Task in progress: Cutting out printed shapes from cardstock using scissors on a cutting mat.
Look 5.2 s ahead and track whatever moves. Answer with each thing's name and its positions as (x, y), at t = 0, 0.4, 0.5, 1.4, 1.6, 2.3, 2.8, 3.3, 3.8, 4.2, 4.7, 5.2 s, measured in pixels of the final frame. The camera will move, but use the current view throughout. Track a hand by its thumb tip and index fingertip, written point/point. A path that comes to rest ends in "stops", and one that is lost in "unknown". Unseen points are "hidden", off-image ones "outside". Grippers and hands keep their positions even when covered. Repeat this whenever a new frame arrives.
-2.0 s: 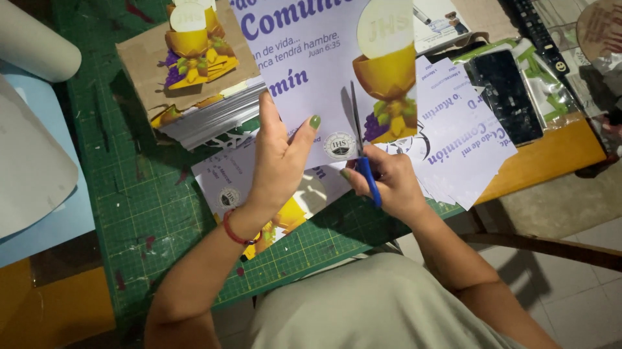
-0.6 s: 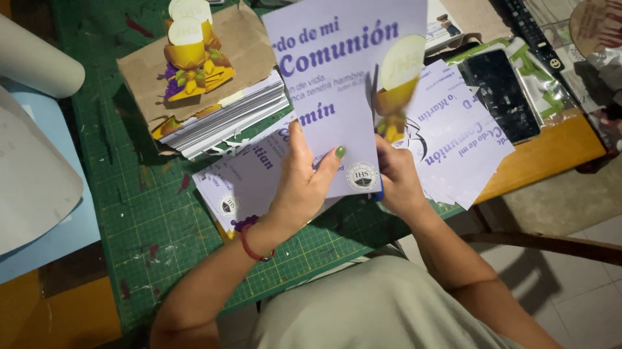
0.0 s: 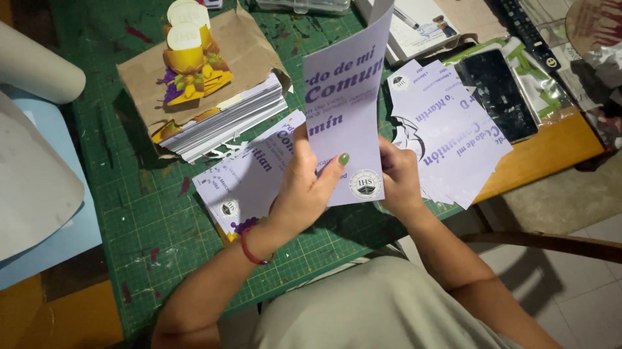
blue-handled scissors: (380, 142) (385, 145) (385, 145) (448, 151) (442, 151) (442, 148) (435, 137) (417, 156) (439, 165) (462, 171) (519, 153) (481, 85)
lavender card with gold chalice print: (345, 107) (361, 100) (361, 100) (326, 114) (332, 123) (332, 120) (363, 65) (349, 104) (375, 114) (401, 122) (395, 144) (388, 124)
left hand: (342, 160)/(325, 126) (350, 160)/(334, 119) (350, 160)/(336, 120) (274, 144)/(286, 106) (280, 149)/(293, 110) (281, 149)/(291, 106) (243, 129)/(269, 76) (309, 123)/(297, 102) (340, 124)/(336, 104) (374, 123)/(379, 100) (388, 113)/(394, 111) (378, 96)/(404, 65)
right hand: (352, 163)/(352, 153) (348, 162)/(353, 150) (350, 160)/(355, 153) (448, 190)/(451, 161) (443, 190)/(439, 157) (448, 186)/(452, 165) (421, 166)/(424, 164) (402, 186)/(409, 179) (425, 187)/(436, 188) (450, 186)/(459, 195) (497, 185)/(494, 171) (462, 99)/(469, 82)

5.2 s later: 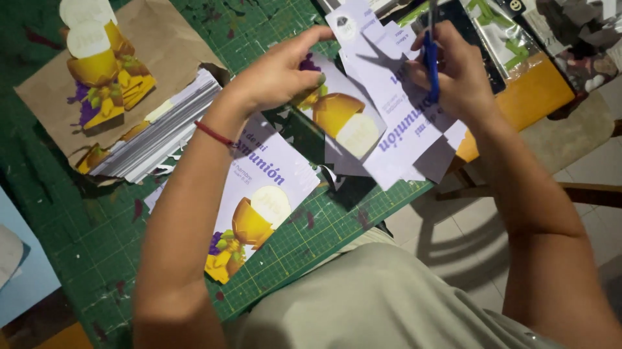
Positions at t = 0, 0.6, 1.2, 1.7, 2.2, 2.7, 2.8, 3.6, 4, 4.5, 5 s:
blue-handled scissors: (431, 48) (436, 49) (402, 89) (364, 121) (298, 177) (302, 176) (303, 176) (306, 176) stops
lavender card with gold chalice print: (335, 109) (285, 99) (286, 135) (254, 171) (228, 182) (240, 188) (242, 187) (247, 188) (238, 189) (240, 192) (243, 193)
left hand: (318, 79)/(341, 37) (246, 80)/(262, 34) (243, 134)/(232, 96) (291, 159)/(313, 160) (270, 151)/(290, 153) (268, 154)/(288, 157) (267, 153)/(287, 157) (263, 147)/(280, 155) (267, 154)/(283, 165) (274, 164)/(290, 174) (273, 167)/(290, 174)
right hand: (412, 67)/(417, 47) (433, 60)/(453, 23) (356, 112)/(372, 91) (316, 148)/(331, 121) (274, 224)/(285, 197) (280, 219)/(288, 195) (282, 217)/(288, 193) (281, 214)/(288, 194) (281, 220)/(290, 197) (288, 225)/(301, 198) (283, 224)/(290, 197)

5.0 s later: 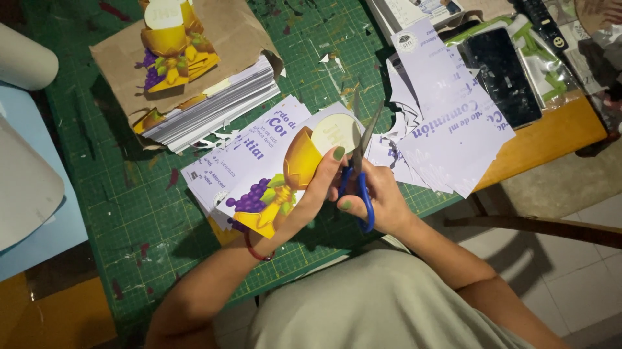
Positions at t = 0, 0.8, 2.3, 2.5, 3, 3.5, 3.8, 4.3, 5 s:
blue-handled scissors: (357, 165) (361, 166) (373, 171) (373, 171) (374, 175) (374, 176) (375, 177) (382, 167) (372, 171)
lavender card with gold chalice print: (295, 171) (292, 166) (292, 154) (292, 154) (293, 157) (295, 156) (294, 155) (297, 115) (299, 107)
left hand: (330, 149)/(340, 160) (339, 149)/(345, 154) (337, 168)/(349, 165) (336, 168)/(348, 167) (330, 171)/(342, 175) (321, 172)/(329, 186) (322, 166)/(328, 181) (332, 157)/(332, 174) (339, 151)/(322, 168)
right hand: (328, 205)/(334, 183) (338, 202)/(342, 183) (349, 202)/(357, 181) (351, 204)/(358, 184) (357, 207)/(363, 189) (363, 212)/(367, 193) (367, 215)/(372, 196) (365, 208)/(369, 189) (353, 209)/(357, 188)

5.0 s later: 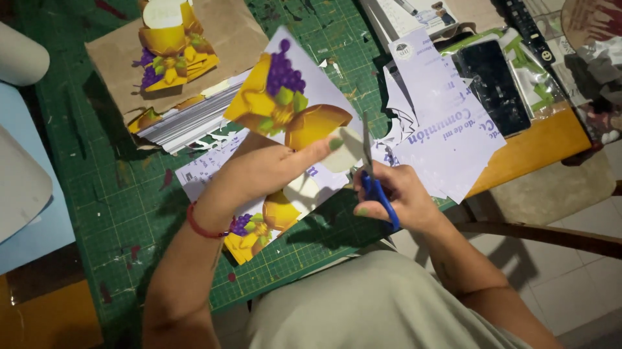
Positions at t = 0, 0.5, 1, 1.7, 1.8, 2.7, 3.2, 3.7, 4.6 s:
blue-handled scissors: (370, 174) (359, 177) (360, 176) (358, 179) (357, 179) (356, 180) (356, 180) (354, 180) (371, 183)
lavender card with gold chalice print: (301, 109) (316, 108) (311, 108) (309, 109) (308, 107) (311, 110) (310, 112) (320, 110) (329, 110)
left hand: (341, 153)/(322, 170) (288, 161)/(336, 132) (312, 151)/(337, 126) (285, 158)/(333, 132) (292, 157)/(333, 131) (321, 134)/(264, 165) (321, 134)/(263, 163) (321, 134)/(272, 163) (333, 145)/(290, 186)
right hand: (352, 212)/(356, 191) (345, 214)/(341, 188) (348, 212)/(344, 191) (344, 215)/(349, 197) (345, 215)/(350, 198) (345, 220)/(347, 198) (345, 220)/(353, 200) (346, 221)/(352, 201) (348, 213)/(343, 189)

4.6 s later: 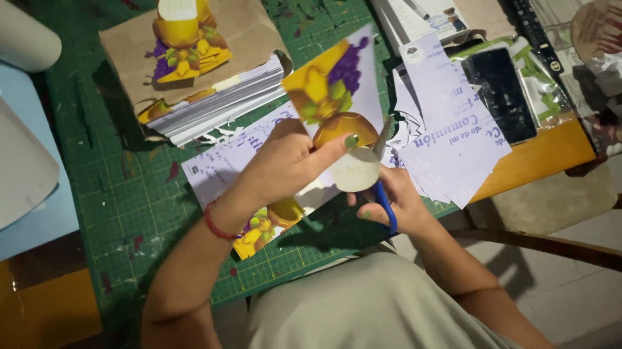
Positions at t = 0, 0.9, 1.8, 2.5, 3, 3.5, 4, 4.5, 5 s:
blue-handled scissors: (380, 184) (403, 172) (401, 172) (397, 167) (377, 170) stops
lavender card with gold chalice print: (342, 110) (345, 138) (349, 152) (351, 142) (343, 102) (348, 110) (346, 109) (346, 110) (350, 116)
left hand: (345, 145)/(300, 184) (356, 165)/(363, 165) (364, 162)/(363, 195) (376, 147)/(376, 153) (342, 123)/(314, 158) (348, 125)/(311, 157) (346, 124)/(312, 159) (343, 123)/(306, 154) (346, 128)/(309, 157)
right hand: (356, 213)/(351, 189) (364, 199)/(357, 188) (364, 197)/(353, 187) (364, 187)/(363, 195) (354, 193)/(356, 193) (356, 196)/(357, 189) (354, 194)/(356, 188) (357, 195)/(360, 193) (357, 195)/(361, 187)

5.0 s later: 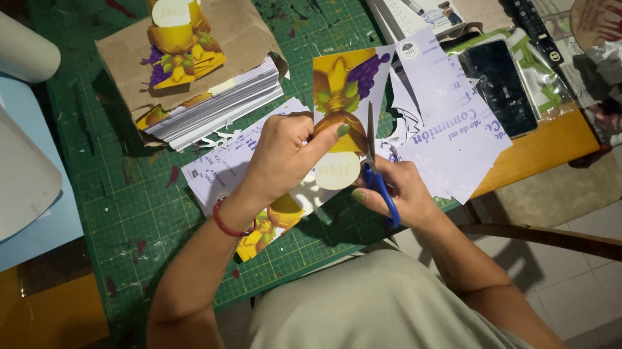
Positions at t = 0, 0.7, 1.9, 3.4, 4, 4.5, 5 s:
lavender card with gold chalice print: (344, 114) (344, 115) (351, 123) (352, 138) (358, 134) (361, 137) (359, 141)
left hand: (340, 126)/(304, 157) (338, 125)/(305, 157) (343, 122)/(320, 154) (338, 134)/(312, 164) (345, 134)/(320, 165) (343, 129)/(330, 159) (351, 138)/(338, 163)

